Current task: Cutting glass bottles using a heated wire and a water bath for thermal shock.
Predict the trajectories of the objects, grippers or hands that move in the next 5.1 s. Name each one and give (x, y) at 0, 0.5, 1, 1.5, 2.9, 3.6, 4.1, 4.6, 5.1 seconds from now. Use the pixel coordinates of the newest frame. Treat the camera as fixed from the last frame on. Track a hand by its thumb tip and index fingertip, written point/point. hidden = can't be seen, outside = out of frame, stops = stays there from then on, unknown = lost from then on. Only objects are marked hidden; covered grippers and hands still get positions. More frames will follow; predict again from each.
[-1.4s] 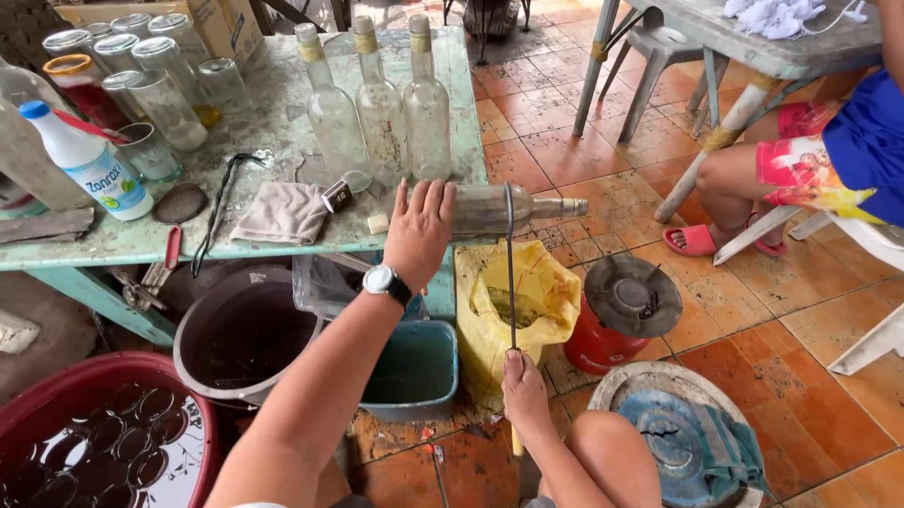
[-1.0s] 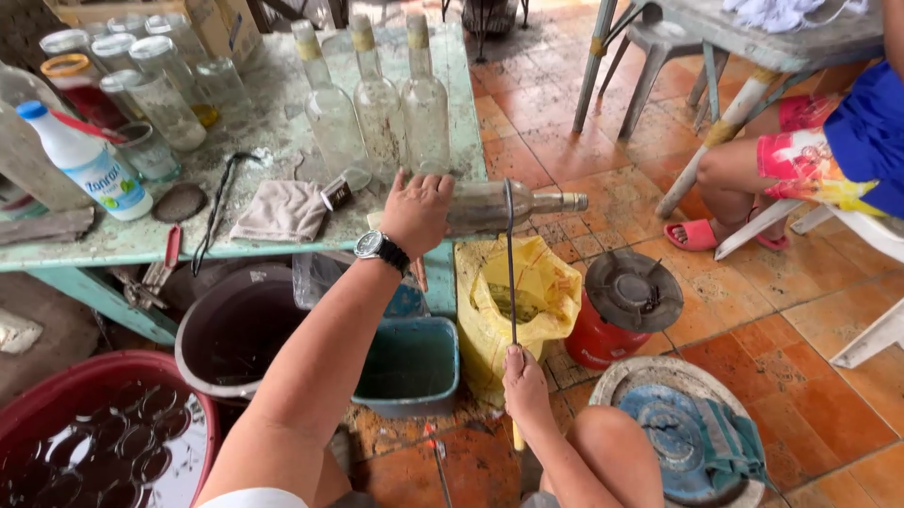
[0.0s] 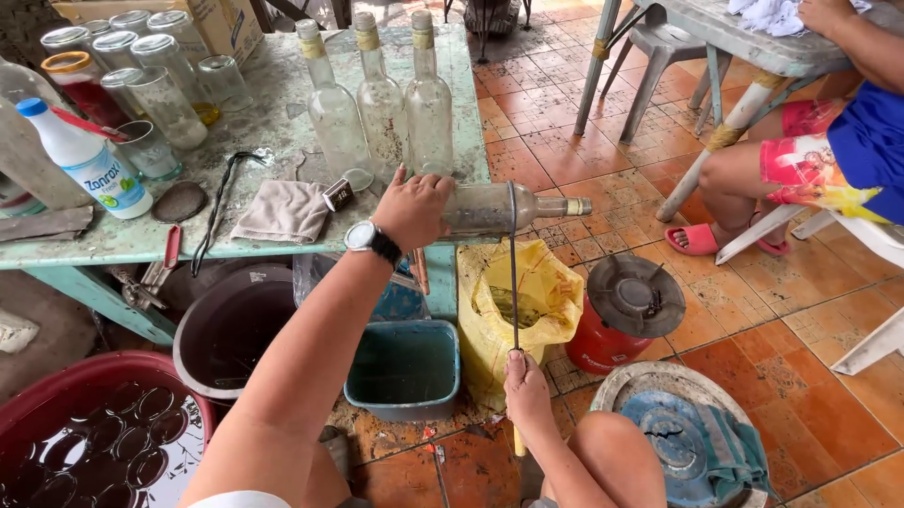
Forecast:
clear glass bottle: (477, 209) (478, 207) (478, 209) (478, 207) (380, 328) (409, 363) (351, 338) (315, 338) (314, 339)
metal ring rod with wooden handle: (516, 306) (514, 306) (514, 307) (515, 306) (578, 287) (578, 280) (577, 279) (683, 280) (683, 344)
left hand: (447, 226)/(449, 190) (449, 222)/(452, 185) (448, 232)/(453, 180) (444, 232)/(448, 185) (366, 363)/(349, 311) (400, 370)/(400, 342) (345, 356)/(315, 318) (310, 358)/(277, 333) (307, 356)/(272, 334)
right hand: (515, 350)/(508, 375) (516, 351)/(508, 375) (516, 350)/(510, 378) (516, 350)/(507, 375) (560, 339)/(534, 353) (564, 337)/(534, 350) (564, 348)/(539, 360) (647, 355)/(648, 351) (684, 406)/(691, 422)

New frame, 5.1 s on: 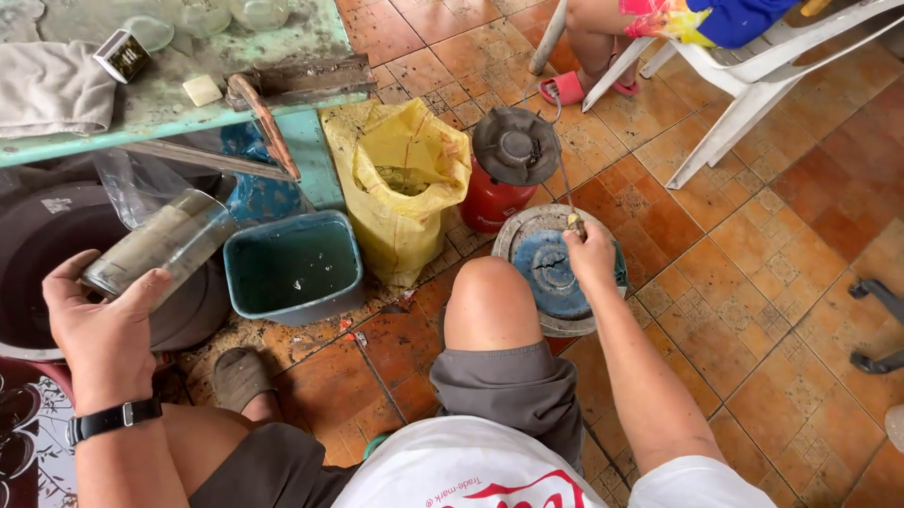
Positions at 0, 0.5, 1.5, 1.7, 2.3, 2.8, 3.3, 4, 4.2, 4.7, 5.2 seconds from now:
clear glass bottle: (161, 247) (153, 257) (146, 260) (145, 261) (106, 273) outside outside outside hidden hidden hidden
metal ring rod with wooden handle: (564, 176) (537, 194) (533, 204) (532, 205) hidden hidden hidden hidden hidden hidden hidden
left hand: (158, 268)/(95, 253) (151, 276)/(84, 264) (146, 279)/(77, 266) (146, 280)/(75, 267) (123, 298)/(49, 283) outside outside outside outside outside (74, 493)/(75, 484)
right hand: (568, 231)/(573, 244) (544, 241)/(556, 234) (534, 250)/(547, 244) (530, 250)/(551, 240) (458, 251)/(453, 227) (410, 319)/(396, 306) (427, 298)/(414, 282) (423, 292)/(410, 277) (393, 291)/(389, 278) (307, 322)/(299, 313) (338, 326)/(328, 311)

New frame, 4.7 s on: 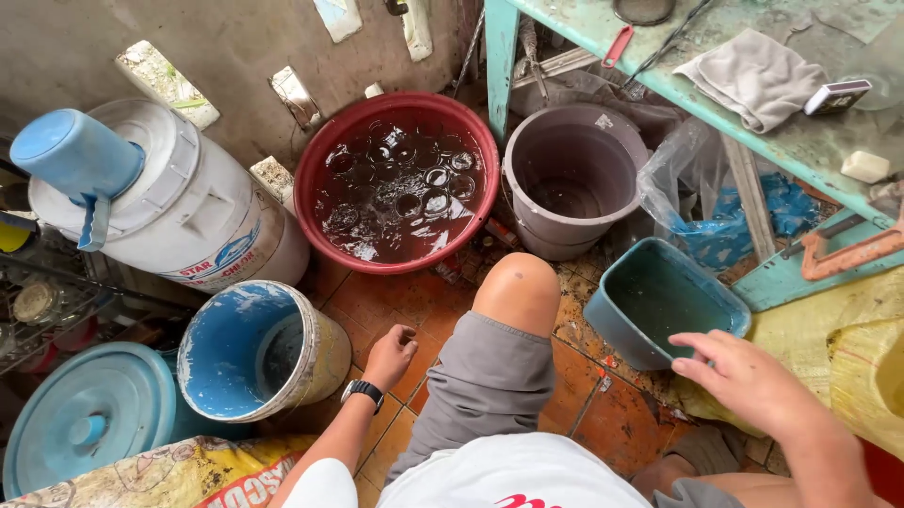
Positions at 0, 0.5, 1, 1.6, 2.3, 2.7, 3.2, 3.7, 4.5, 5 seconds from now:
black twisted wire hook: (674, 35) (674, 35) (706, 11) outside (359, 197) (349, 217) (359, 223) (366, 229) (376, 242) (370, 214)
left hand: (414, 341)/(413, 335) (467, 262)/(468, 257) (646, 47)/(639, 45) (649, 26)/(632, 36) (329, 240)/(333, 233) (335, 253)/(335, 240) (342, 266)/(347, 241) (344, 273)/(347, 254) (367, 265)/(364, 265) (348, 260)/(352, 245)
right hand: (680, 360)/(670, 344) (679, 385)/(677, 363) (686, 386)/(691, 381) (688, 374)/(700, 374) (674, 384)/(676, 368) (667, 380)/(674, 373) (668, 386)/(673, 379) (666, 386)/(672, 377) stops

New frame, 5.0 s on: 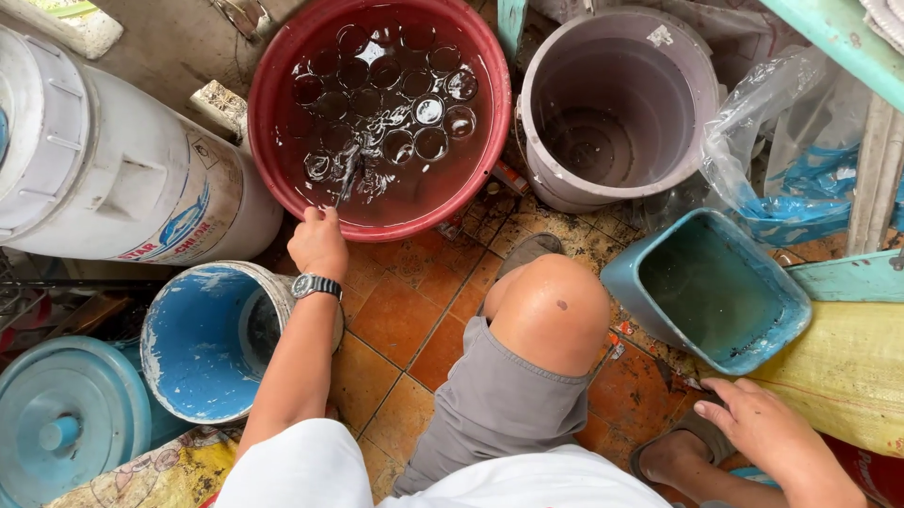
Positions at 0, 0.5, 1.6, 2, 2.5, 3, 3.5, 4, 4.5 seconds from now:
black twisted wire hook: (347, 175) (337, 184) (383, 202) (393, 204) (420, 205) (387, 192) (359, 181) (367, 189) (358, 200)
left hand: (326, 236)/(329, 216) (332, 228)/(339, 210) (363, 249)/(369, 231) (365, 251)/(373, 231) (405, 242)/(412, 234) (403, 238)/(399, 216) (357, 221)/(358, 212) (349, 208)/(347, 214) (335, 239)/(342, 237)

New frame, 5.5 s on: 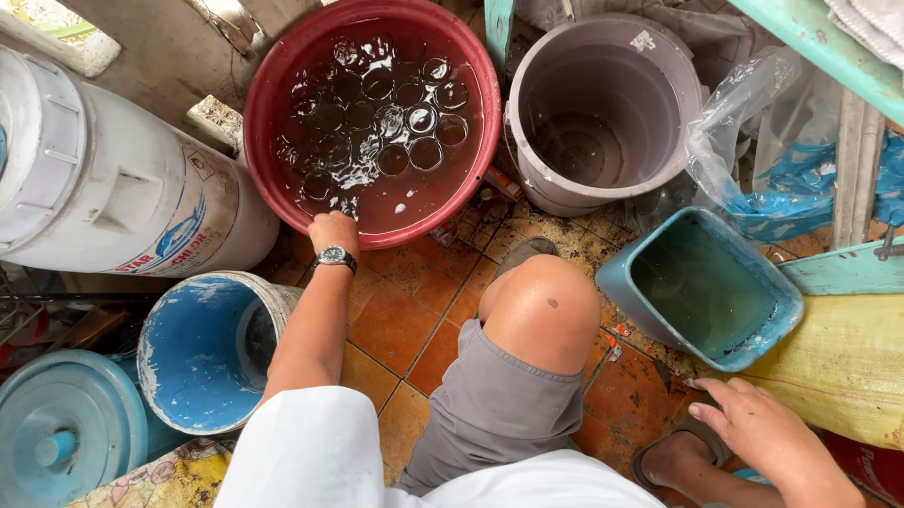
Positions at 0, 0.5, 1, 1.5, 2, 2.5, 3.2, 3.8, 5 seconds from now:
black twisted wire hook: (343, 202) (349, 195) (337, 212) (298, 228) (348, 169) outside outside stops
left hand: (340, 235)/(340, 231) (337, 229)/(338, 225) (323, 259)/(326, 251) (271, 299)/(278, 265) (341, 265)/(333, 233) outside outside outside outside
right hand: (694, 407)/(697, 382) (699, 413)/(701, 388) (701, 413)/(706, 386) (708, 424)/(711, 389) (714, 434)/(712, 402) (709, 419)/(720, 408) (710, 412)/(722, 403) (701, 405)/(723, 415) (715, 411)/(724, 392)

